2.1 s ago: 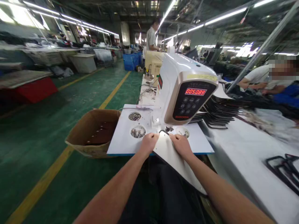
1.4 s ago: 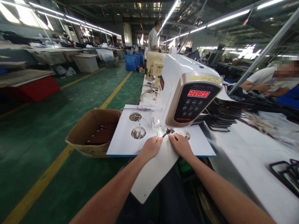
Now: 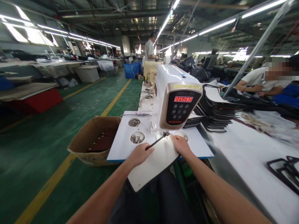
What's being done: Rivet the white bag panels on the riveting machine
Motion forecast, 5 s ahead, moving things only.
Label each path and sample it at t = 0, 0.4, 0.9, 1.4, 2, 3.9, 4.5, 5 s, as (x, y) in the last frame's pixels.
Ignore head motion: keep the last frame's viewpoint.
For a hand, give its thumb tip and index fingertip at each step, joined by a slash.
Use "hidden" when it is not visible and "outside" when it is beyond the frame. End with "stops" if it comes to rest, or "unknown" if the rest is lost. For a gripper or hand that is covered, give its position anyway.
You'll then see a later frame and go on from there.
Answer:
white and brown bag panel with black trim: (153, 163) (163, 165) (177, 162) (176, 162) (156, 175) outside (278, 190) (278, 190)
white and brown bag panel with black trim: hidden hidden hidden hidden hidden (191, 111) (197, 115) (221, 182)
left hand: (153, 147)/(150, 153) (155, 159)/(157, 160) (158, 143)/(157, 147) (158, 138)/(156, 146) (163, 148)/(161, 155) unknown
right hand: (172, 135)/(175, 144) (172, 149)/(171, 141) (169, 143)/(171, 145) (167, 138)/(171, 146) (167, 147)/(167, 149) (262, 171)/(263, 162) (199, 119)/(201, 119) (222, 143)/(218, 133)

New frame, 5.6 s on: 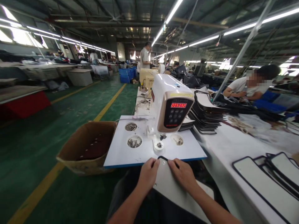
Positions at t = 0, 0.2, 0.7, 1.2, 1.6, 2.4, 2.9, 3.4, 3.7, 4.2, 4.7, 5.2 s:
white and brown bag panel with black trim: (177, 190) (172, 167) (172, 163) (154, 182) (152, 171) (154, 165) (168, 162) (174, 161) (173, 161) (171, 176) (156, 181) (157, 178)
left hand: (158, 159)/(158, 167) (157, 145)/(156, 153) (156, 141)/(153, 148) (157, 154)/(155, 161) (156, 143)/(155, 150) (154, 149)/(152, 155) (159, 156)/(159, 155) (156, 143)/(155, 149) (157, 140)/(154, 148) (153, 148)/(153, 151) (160, 153)/(159, 156) (157, 141)/(155, 149)
right hand: (170, 161)/(173, 169) (166, 145)/(170, 152) (164, 141)/(169, 148) (169, 152)/(171, 145) (164, 140)/(165, 146) (170, 139)/(173, 148) (166, 154)/(166, 155) (166, 145)/(171, 149) (165, 142)/(171, 149) (170, 149)/(171, 155) (167, 151)/(169, 155) (166, 139)/(169, 147)

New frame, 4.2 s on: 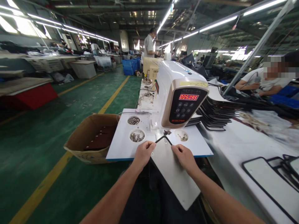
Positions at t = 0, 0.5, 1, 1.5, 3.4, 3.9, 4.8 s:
white and brown bag panel with black trim: (174, 173) (158, 178) (158, 175) (158, 174) outside (276, 192) (276, 192)
white and brown bag panel with black trim: (197, 113) (197, 113) (197, 113) (197, 113) (197, 113) (192, 113) (183, 211)
left hand: (155, 143)/(156, 147) (162, 149)/(162, 152) (160, 136)/(157, 145) (159, 138)/(157, 146) unknown
right hand: (173, 146)/(174, 152) (171, 148)/(172, 151) (169, 135)/(173, 142) (170, 135)/(174, 143) (280, 189)/(283, 182) (187, 118)/(188, 118) (171, 165)/(171, 165)

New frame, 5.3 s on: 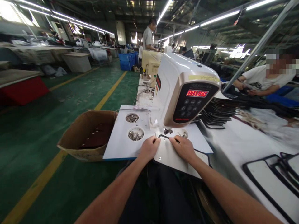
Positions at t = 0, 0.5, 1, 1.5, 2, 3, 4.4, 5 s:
white and brown bag panel with black trim: (178, 158) (177, 154) (172, 173) (155, 171) (153, 167) (178, 158) (179, 181) (169, 218)
left hand: (160, 139)/(157, 146) (158, 135)/(155, 142) (155, 145)/(154, 150) (162, 143)/(160, 151) (157, 138)/(155, 146) (154, 148)/(153, 152) (164, 158)/(165, 160) (163, 218)/outside
right hand: (171, 138)/(174, 144) (169, 135)/(174, 142) (174, 143)/(174, 150) (169, 139)/(174, 148) (168, 134)/(171, 141) (175, 146)/(175, 147) (172, 164)/(172, 163) (182, 216)/(178, 218)

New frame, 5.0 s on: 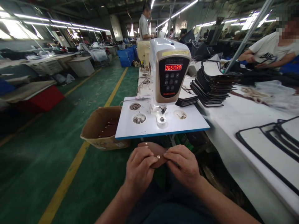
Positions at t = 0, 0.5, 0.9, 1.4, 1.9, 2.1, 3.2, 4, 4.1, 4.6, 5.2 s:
white and brown bag panel with black trim: (155, 154) (150, 155) (151, 157) (163, 170) (161, 164) (161, 161) (155, 139) (161, 146) (161, 142) (145, 175) (131, 167)
left hand: (154, 159)/(158, 161) (151, 162)/(156, 167) (153, 162)/(156, 167) (153, 157)/(152, 147) (149, 148)/(150, 146) (151, 145)/(152, 146) (157, 116)/(155, 123) (159, 133)/(158, 134) (156, 140)/(156, 139) (140, 192)/(141, 179) (142, 186)/(147, 186)
right hand: (169, 158)/(163, 156) (167, 165)/(156, 159) (167, 166)/(158, 162) (166, 157)/(163, 155) (173, 145)/(170, 144) (173, 142)/(171, 139) (166, 114)/(168, 121) (166, 132)/(168, 132) (168, 142)/(169, 136) (165, 171)/(155, 169) (158, 174)/(153, 165)

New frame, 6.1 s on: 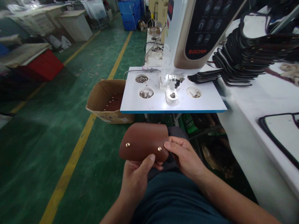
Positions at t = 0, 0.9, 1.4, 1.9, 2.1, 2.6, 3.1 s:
white and brown bag panel with black trim: (145, 142) (145, 143) (144, 142) (145, 141) (144, 142) (144, 146) (139, 149)
left hand: (155, 157)/(157, 156) (154, 158)/(156, 159) (154, 157)/(155, 158) (156, 155)/(157, 156) (156, 154)/(158, 153) (160, 156)/(162, 155) (158, 163)/(158, 155)
right hand: (165, 143)/(166, 152) (164, 152)/(164, 155) (165, 148)/(164, 153) (167, 145)/(168, 150) (170, 144)/(169, 140) (164, 151)/(159, 149) (163, 155)/(157, 153)

